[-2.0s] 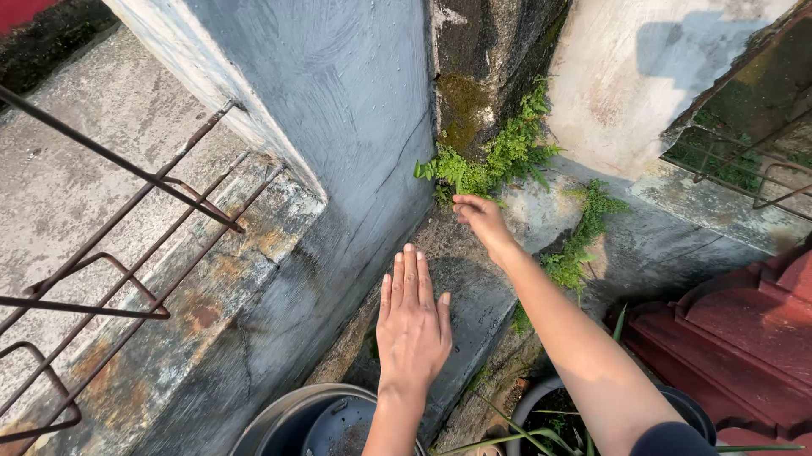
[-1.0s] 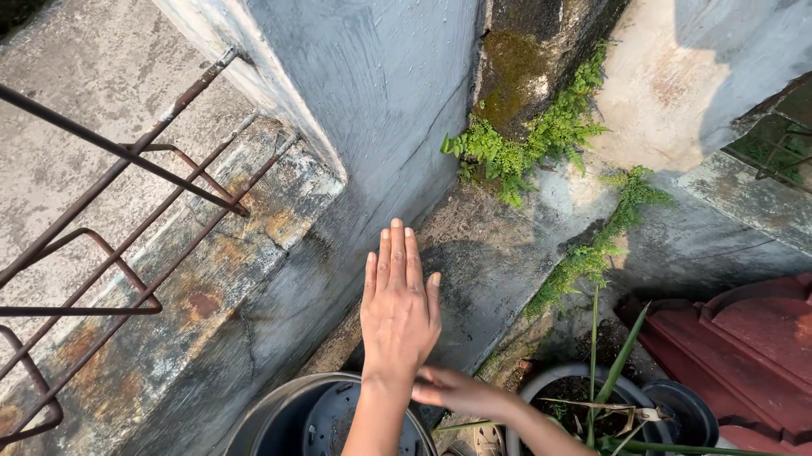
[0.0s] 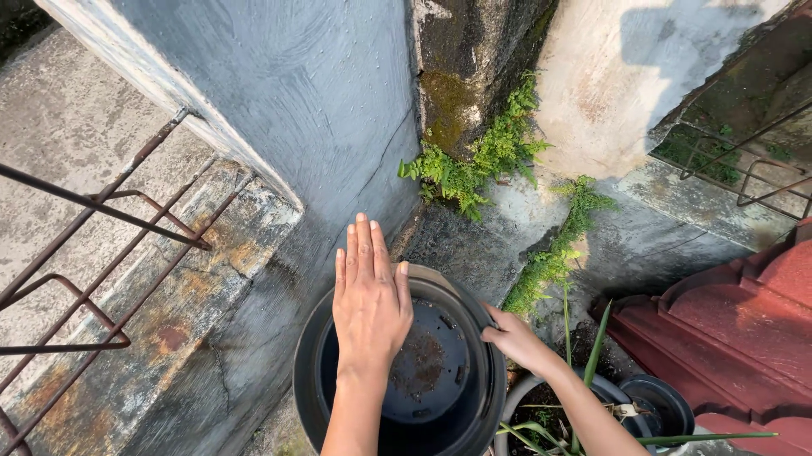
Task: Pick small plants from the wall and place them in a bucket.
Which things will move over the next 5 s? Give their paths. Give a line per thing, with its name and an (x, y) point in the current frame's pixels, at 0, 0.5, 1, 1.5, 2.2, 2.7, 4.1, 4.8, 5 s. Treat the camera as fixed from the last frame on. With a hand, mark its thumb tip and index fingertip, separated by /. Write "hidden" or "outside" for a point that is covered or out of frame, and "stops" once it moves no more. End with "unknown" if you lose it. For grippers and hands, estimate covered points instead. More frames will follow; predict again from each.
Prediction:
black plastic bucket: (400, 367) (406, 343) stops
small green fern sprig: (414, 168) (414, 168) (414, 168) (420, 169) (419, 219) (421, 288) (419, 319) stops
left hand: (402, 263)/(370, 224) (407, 254)/(377, 212) (406, 250)/(375, 208) stops
right hand: (484, 335)/(472, 300) (476, 284)/(479, 267) (429, 172)/(426, 176) (438, 171)/(436, 176) (432, 214)/(430, 216) (438, 295)/(429, 283) (429, 162)/(423, 162) (439, 155)/(435, 156) (439, 177)/(434, 180)

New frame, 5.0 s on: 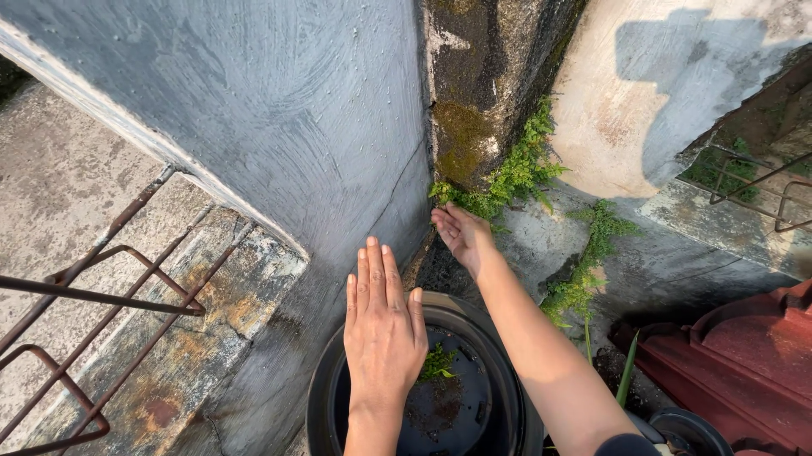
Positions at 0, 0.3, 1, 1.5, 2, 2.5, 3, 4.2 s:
small green fern sprig: hidden hidden hidden (440, 196) (440, 192) (446, 195) (443, 217) (469, 352)
left hand: (415, 289)/(381, 250) (415, 290)/(382, 251) (413, 290)/(380, 251) (414, 291)/(380, 253) (415, 291)/(381, 252) (417, 293)/(383, 253) (421, 295)/(387, 255) (434, 294)/(400, 252)
right hand: (449, 201)/(444, 204) (435, 193)/(431, 190) (438, 199)/(435, 199) (440, 203)/(436, 203) (433, 189)/(433, 194) (448, 199)/(446, 204) (456, 206)/(453, 208) (455, 247)/(452, 229)

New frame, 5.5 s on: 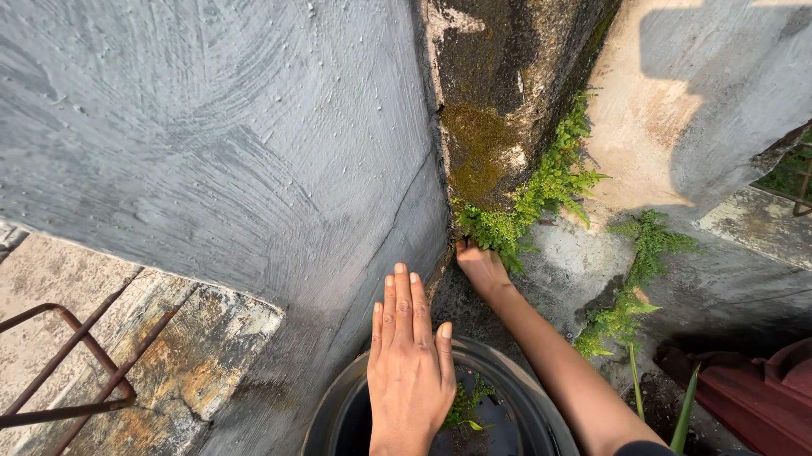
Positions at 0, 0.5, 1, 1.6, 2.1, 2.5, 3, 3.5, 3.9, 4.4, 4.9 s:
tiny plant scrap with roots: hidden hidden hidden hidden (462, 245) (473, 272) (500, 338) hidden hidden hidden hidden
left hand: (444, 323)/(409, 277) (444, 323)/(409, 276) (446, 322)/(410, 273) (447, 320)/(412, 275) (447, 321)/(412, 276) (442, 321)/(407, 275) (432, 332)/(396, 284) (429, 370)/(385, 314) (429, 432)/(375, 367) outside/(387, 405) (449, 398)/(404, 332)
right hand: (470, 256)/(461, 242) (460, 255)/(460, 256) (463, 255)/(463, 250) (471, 260)/(461, 245) (475, 258)/(472, 248) (487, 266)/(481, 260) (511, 334)/(511, 329) (454, 407)/(451, 393) (487, 435)/(461, 376) (517, 451)/(493, 389) (494, 387)/(474, 327)

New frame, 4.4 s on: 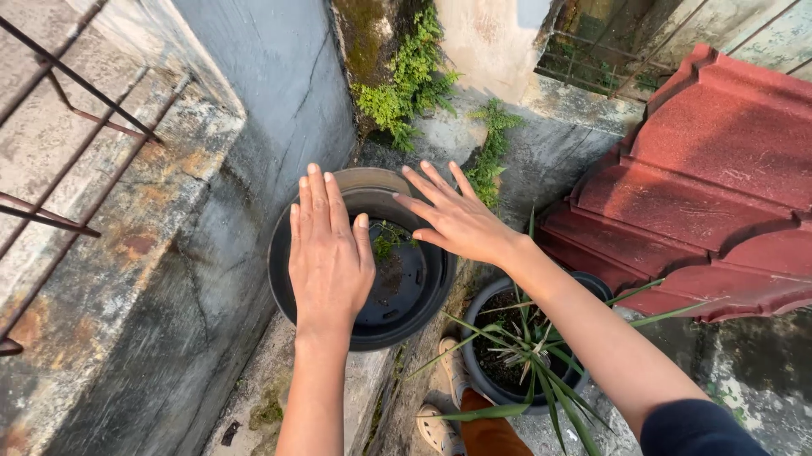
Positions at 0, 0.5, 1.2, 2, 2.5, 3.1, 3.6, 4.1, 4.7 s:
left hand: (361, 214)/(324, 175) (366, 191)/(334, 155) (372, 169)/(342, 136) (371, 172)/(342, 137) (375, 158)/(345, 122) (374, 155)/(344, 122) (369, 158)/(342, 125) stops
right hand: (415, 239)/(396, 196) (404, 222)/(387, 182) (373, 137)/(369, 123) (389, 134)/(387, 129) (391, 140)/(395, 133) (397, 153)/(397, 148) (409, 135)/(415, 124) (409, 142)/(411, 138) (403, 128)/(401, 130)

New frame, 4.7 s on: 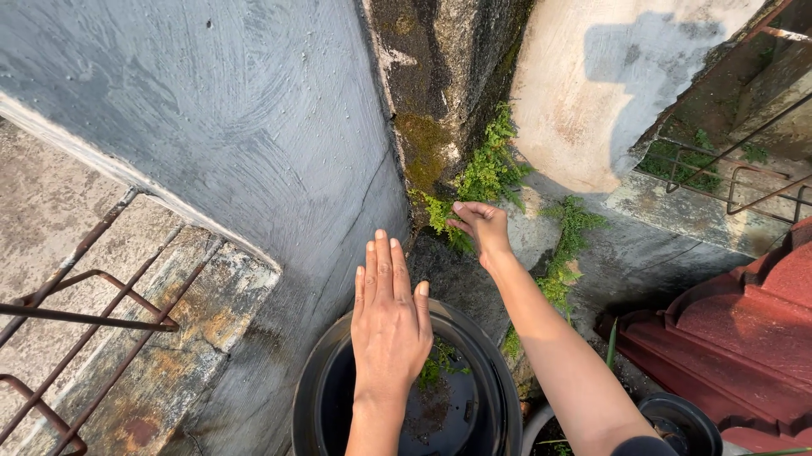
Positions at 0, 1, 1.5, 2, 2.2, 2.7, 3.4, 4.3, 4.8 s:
small green fern tuft: (457, 231) (440, 362) (440, 362) hidden hidden hidden hidden hidden hidden
right hand: (457, 205)/(455, 205) (442, 204)/(455, 209) (433, 219)/(427, 223) (412, 198)/(409, 200) (415, 199)/(415, 200) (417, 197)/(415, 197) (430, 278)/(425, 274) (450, 214)/(459, 225) (452, 233)/(457, 245)

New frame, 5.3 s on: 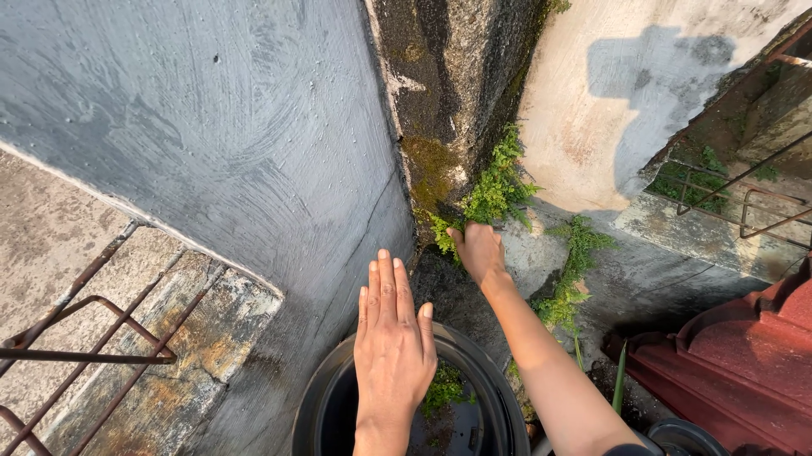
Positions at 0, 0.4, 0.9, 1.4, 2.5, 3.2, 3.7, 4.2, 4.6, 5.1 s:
small green fern tuft: hidden hidden hidden (480, 229) (484, 229) (446, 387) stops
right hand: (448, 229)/(467, 242) (460, 238)/(467, 251) (463, 223)/(478, 209) (471, 233)/(477, 232) (474, 230)/(479, 223) (451, 317)/(445, 305) (443, 236)/(453, 231) (437, 239)/(445, 235) (474, 243)/(472, 241) (445, 225)/(452, 229)

